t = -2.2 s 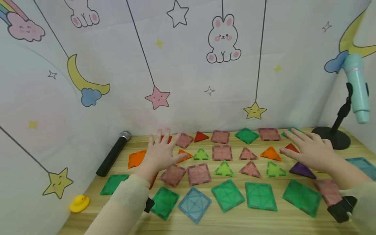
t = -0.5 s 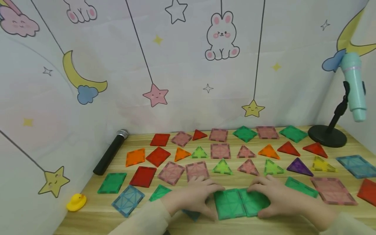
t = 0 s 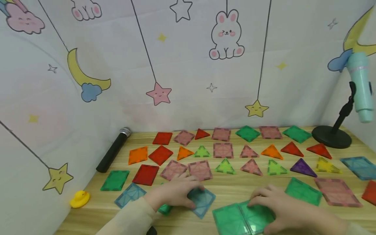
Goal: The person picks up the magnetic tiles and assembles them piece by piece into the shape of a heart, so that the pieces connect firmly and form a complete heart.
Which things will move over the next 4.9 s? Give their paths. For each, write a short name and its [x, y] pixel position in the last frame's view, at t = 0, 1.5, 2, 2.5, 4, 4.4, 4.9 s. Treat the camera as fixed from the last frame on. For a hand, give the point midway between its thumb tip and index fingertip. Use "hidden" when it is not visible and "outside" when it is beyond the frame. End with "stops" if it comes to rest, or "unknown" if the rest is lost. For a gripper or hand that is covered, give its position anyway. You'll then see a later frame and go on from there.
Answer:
green square tile: [231, 221] [212, 229] [211, 228] [207, 229] [205, 229] stops
green square tile: [258, 216] [242, 227] [241, 226] [236, 225] [235, 228] stops
blue square tile: [200, 201] [208, 207] [207, 208] [201, 209] [203, 205] [206, 206] [207, 206]
pink square tile: [200, 171] [209, 173] [215, 179] [227, 190] [229, 203] [229, 203] [231, 206]
lime green triangle tile: [225, 167] [225, 167] [234, 167] [239, 167] stops
lime green triangle tile: [276, 168] [276, 168] [276, 168] [276, 168] [267, 184] stops
left hand: [198, 196] [205, 181] [209, 189] [203, 188] [202, 189] [209, 203] [210, 207]
right hand: [250, 216] [238, 227] [223, 190] [237, 204] [253, 173] [267, 183] [284, 191]

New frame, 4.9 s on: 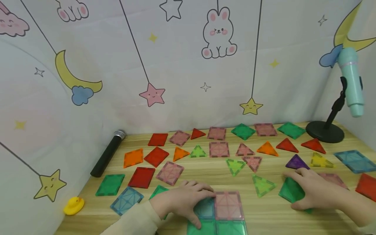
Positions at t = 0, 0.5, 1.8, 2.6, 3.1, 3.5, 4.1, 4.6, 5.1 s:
green square tile: [294, 193] [266, 188] [244, 200] stops
pink square tile: [170, 173] [170, 173] [187, 178] [225, 184] stops
green square tile: [159, 194] [159, 194] [159, 194] [159, 194] [159, 194] [163, 202] [174, 195] [196, 184] [200, 184]
left hand: [207, 208] [207, 208] [187, 177] [220, 177] [187, 179] [167, 202] [175, 194] [193, 178] [182, 167]
right hand: [280, 188] [256, 183] [236, 192] [235, 188] [233, 190] unknown

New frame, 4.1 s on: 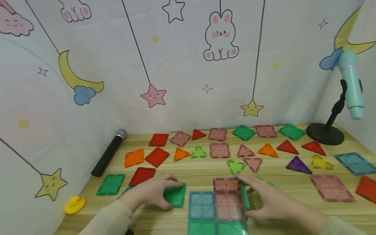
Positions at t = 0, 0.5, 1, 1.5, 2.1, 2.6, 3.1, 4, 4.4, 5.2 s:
green square tile: [202, 228] [202, 228] [202, 228] [202, 228] [202, 228] [202, 229] [198, 221] stops
green square tile: [231, 228] [231, 228] [231, 228] [231, 228] [231, 228] [232, 229] [227, 222] stops
blue square tile: [201, 205] [201, 205] [201, 205] [201, 205] [201, 205] [202, 205] [198, 193] stops
pink square tile: [228, 206] [228, 206] [228, 206] [228, 206] [228, 206] [228, 206] [224, 193] stops
green square tile: [244, 198] [244, 197] [245, 197] [245, 198] [245, 198] [245, 198] [238, 186] stops
pink square tile: [226, 184] [226, 184] [226, 184] [226, 184] [226, 184] [227, 184] [222, 174] stops
green square tile: [175, 195] [197, 184] [200, 184] [200, 184] [200, 184] [201, 184] [198, 173] stops
red square tile: [142, 176] [142, 176] [142, 176] [156, 181] [172, 191] [185, 199] [184, 187] [181, 184] stops
blue square tile: [125, 193] [125, 193] [125, 193] [125, 193] [125, 193] [125, 193] [125, 193] [150, 207] [156, 199] [179, 211]
left hand: [176, 194] [193, 178] [183, 167] [159, 183] [178, 185] [186, 190] [176, 177] [161, 194] [162, 194] [176, 200]
right hand: [234, 190] [235, 190] [235, 191] [235, 191] [235, 190] [235, 190] [228, 179] unknown

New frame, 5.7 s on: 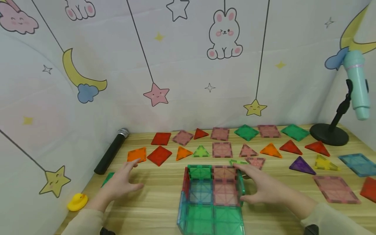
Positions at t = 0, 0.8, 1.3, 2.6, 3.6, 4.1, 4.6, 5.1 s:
green square tile: [108, 179] [142, 183] [180, 172] [202, 208] [196, 228] stops
red square tile: [159, 155] [159, 155] [159, 155] [159, 155] [164, 159] [170, 156] [210, 171] [232, 206]
left hand: [141, 171] [147, 178] [181, 165] [187, 192] [162, 157] [169, 155] [207, 165] [217, 187]
right hand: [231, 179] [231, 180] [227, 166] [211, 194] [209, 224] [221, 187] [221, 167] [239, 191]

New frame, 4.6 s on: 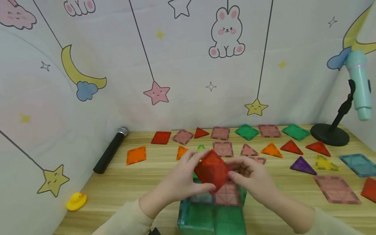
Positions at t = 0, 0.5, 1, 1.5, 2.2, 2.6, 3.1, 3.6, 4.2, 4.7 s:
red square tile: [212, 171] [234, 207] [232, 228] [233, 229] stops
orange square tile: [136, 155] [136, 155] [136, 155] [144, 159] [154, 170] [163, 171] [220, 170] [253, 184] [248, 212] [248, 212]
left hand: [209, 165] [219, 188] [155, 152] [143, 159] [152, 169] [164, 167] [215, 169] [207, 169] [190, 169] [190, 171]
right hand: [223, 167] [241, 192] [242, 223] [243, 228] [247, 212] [250, 199] [219, 166] [245, 174] [244, 203] [312, 186]

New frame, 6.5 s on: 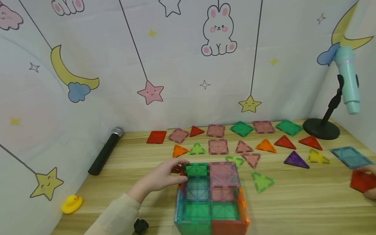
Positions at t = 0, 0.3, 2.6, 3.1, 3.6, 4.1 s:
blue square tile: [351, 157] [351, 157] [328, 149] [253, 171] [228, 206] [228, 205]
left hand: [186, 169] [185, 169] [187, 173] [187, 173] [187, 173] [166, 151]

